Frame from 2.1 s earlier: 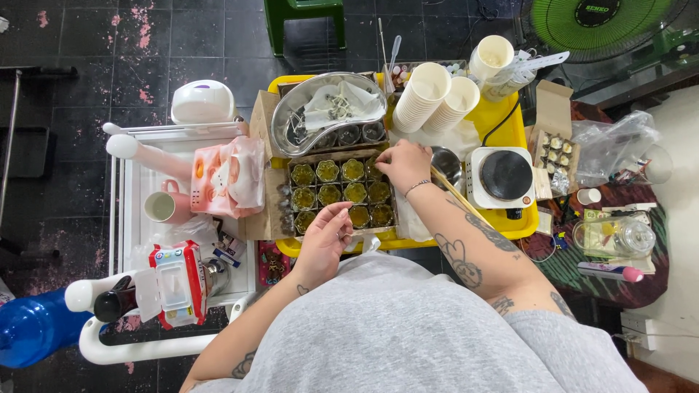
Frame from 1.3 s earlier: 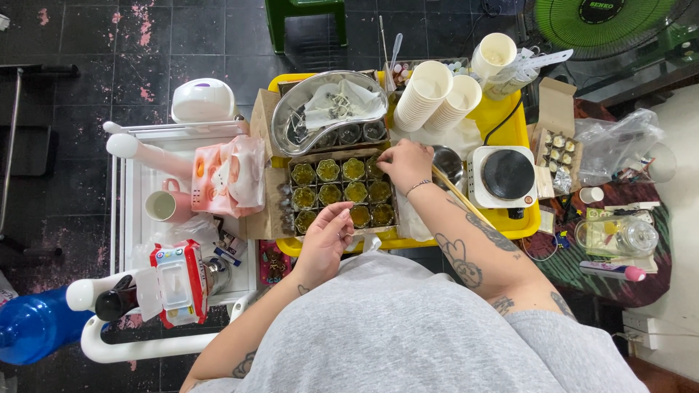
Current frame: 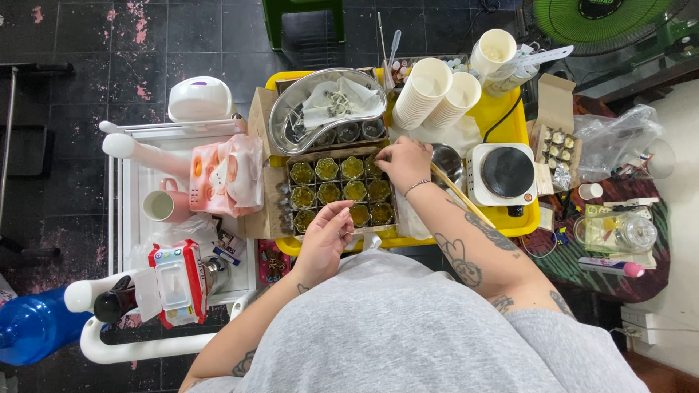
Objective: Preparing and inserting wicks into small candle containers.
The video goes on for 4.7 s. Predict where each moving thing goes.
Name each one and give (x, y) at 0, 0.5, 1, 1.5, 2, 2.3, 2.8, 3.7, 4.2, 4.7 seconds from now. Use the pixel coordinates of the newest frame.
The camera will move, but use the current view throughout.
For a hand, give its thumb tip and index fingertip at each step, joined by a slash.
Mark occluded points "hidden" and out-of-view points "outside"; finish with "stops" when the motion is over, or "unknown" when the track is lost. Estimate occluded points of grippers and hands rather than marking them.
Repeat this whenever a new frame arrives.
left hand: (343, 212)/(349, 203) (342, 212)/(348, 203) (342, 212)/(348, 204) (343, 212)/(350, 204) (343, 211)/(349, 203) (342, 211)/(348, 203) (350, 206)/(355, 197) (347, 99)/(346, 98) (328, 95)/(334, 92) (329, 102)/(331, 101)
right hand: (378, 165)/(379, 162) (378, 165)/(380, 161) (378, 164)/(378, 160) (375, 162)/(376, 159) (371, 159)/(380, 159) (374, 154)/(381, 156) (439, 157)/(443, 150) (494, 215)/(493, 208) (491, 218)/(490, 210) (487, 214)/(485, 207)

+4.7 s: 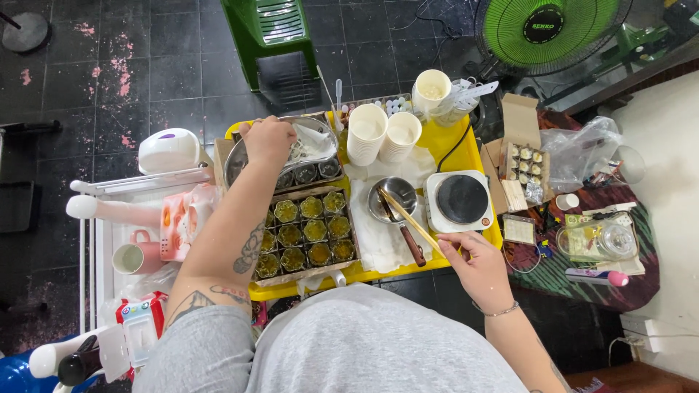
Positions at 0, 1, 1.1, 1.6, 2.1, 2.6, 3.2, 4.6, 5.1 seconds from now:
left hand: (290, 142)/(293, 141) (277, 129)/(274, 131) (285, 137)/(283, 139) (298, 150)/(305, 147) (283, 142)/(280, 139) (283, 141)/(285, 140) (284, 139)/(285, 141) (309, 155)/(313, 150) (278, 137)/(281, 132)
right hand: (441, 246)/(441, 237) (426, 240)/(426, 233) (426, 242)/(425, 234) (432, 246)/(431, 239) stops

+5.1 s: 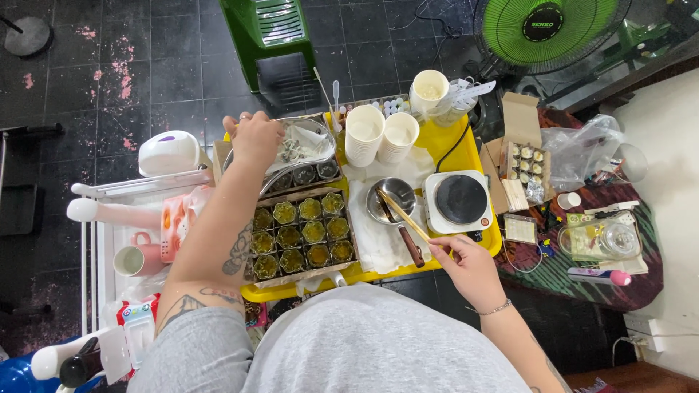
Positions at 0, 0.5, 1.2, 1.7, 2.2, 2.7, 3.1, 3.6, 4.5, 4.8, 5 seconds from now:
short white wick with metal tab: hidden hidden hidden (331, 196) (331, 242) (327, 254) (324, 265) (317, 273) (327, 270) (335, 256) (339, 240)
left hand: (278, 140)/(280, 135) (283, 145)/(285, 145) (291, 137)/(290, 137) (322, 196)/(321, 195) (322, 243)/(322, 240) (317, 252)/(326, 238) (319, 251)/(322, 250) (318, 265)/(320, 265) (327, 258)/(327, 253) (333, 247)/(331, 244) (338, 238)/(335, 236)
right hand: (432, 250)/(431, 243) (428, 250)/(428, 243) (430, 250)/(430, 242) (377, 233)/(372, 217) (338, 245)/(335, 240) (343, 252)/(336, 261) (337, 262)/(328, 275) (333, 266)/(322, 276) (339, 265)/(329, 276) (366, 248)/(344, 253) (395, 242)/(371, 247)

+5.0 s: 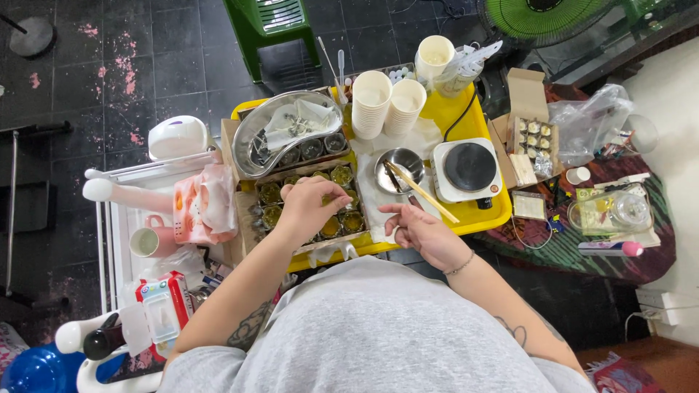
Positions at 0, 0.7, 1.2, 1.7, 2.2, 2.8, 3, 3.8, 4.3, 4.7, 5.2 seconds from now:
left hand: (349, 203)/(345, 203) (350, 196)/(344, 197) (349, 198)/(342, 197) (349, 198)/(342, 198) (348, 199)/(343, 198) (345, 187)/(342, 185) (314, 165)/(313, 161) (294, 132)/(292, 127) (294, 127)/(293, 125) (292, 120)/(290, 122) (304, 115)/(301, 116)
right hand: (405, 205)/(381, 212) (422, 205)/(395, 216) (421, 206)/(394, 218) (421, 207)/(395, 220) (421, 207)/(395, 220) (422, 205)/(395, 220) (423, 204)/(396, 218) stops

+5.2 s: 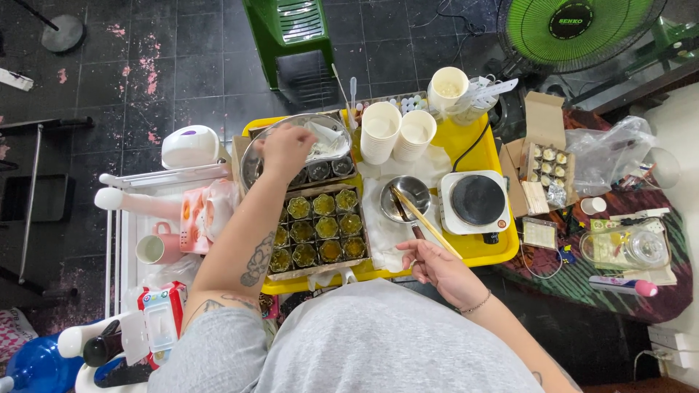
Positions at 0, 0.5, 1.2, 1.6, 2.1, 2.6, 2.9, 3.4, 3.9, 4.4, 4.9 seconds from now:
short white wick with metal tab: hidden hidden hidden hidden hidden hidden (320, 162) (357, 249) (365, 257) (358, 267) (370, 281)
left hand: (310, 137)/(307, 138) (293, 148)/(298, 144) (305, 149)/(300, 146) (308, 149)/(307, 145) (308, 145)/(307, 134) (316, 146)/(316, 145) (333, 161)/(333, 160) (340, 244)/(346, 245) (361, 278)/(353, 249) (359, 280)/(354, 260) (362, 293)/(359, 272)
right hand: (421, 243)/(398, 248) (419, 246)/(399, 249) (417, 248)/(397, 250) (417, 248)/(398, 250) (416, 249)/(397, 251) (417, 249)/(398, 252) (412, 243)/(397, 241) (365, 260)/(371, 240) (374, 263)/(381, 254) (369, 294)/(381, 260) (380, 290)/(376, 274)

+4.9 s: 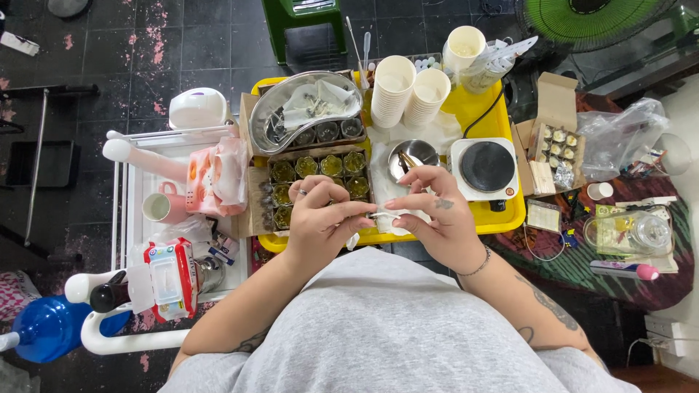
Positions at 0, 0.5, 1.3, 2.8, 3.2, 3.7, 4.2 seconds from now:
short white wick with metal tab: (381, 215) (373, 218) (369, 202) (367, 205) stops
left hand: (373, 227)/(371, 206) (368, 232)/(367, 212) (352, 220)/(349, 185) (306, 191)/(311, 186) stops
right hand: (390, 225)/(388, 206) (388, 218)/(383, 212) (385, 204)/(385, 193) (367, 207)/(369, 206) (366, 209)/(369, 207) (367, 211)/(369, 206) (369, 206)/(375, 201)

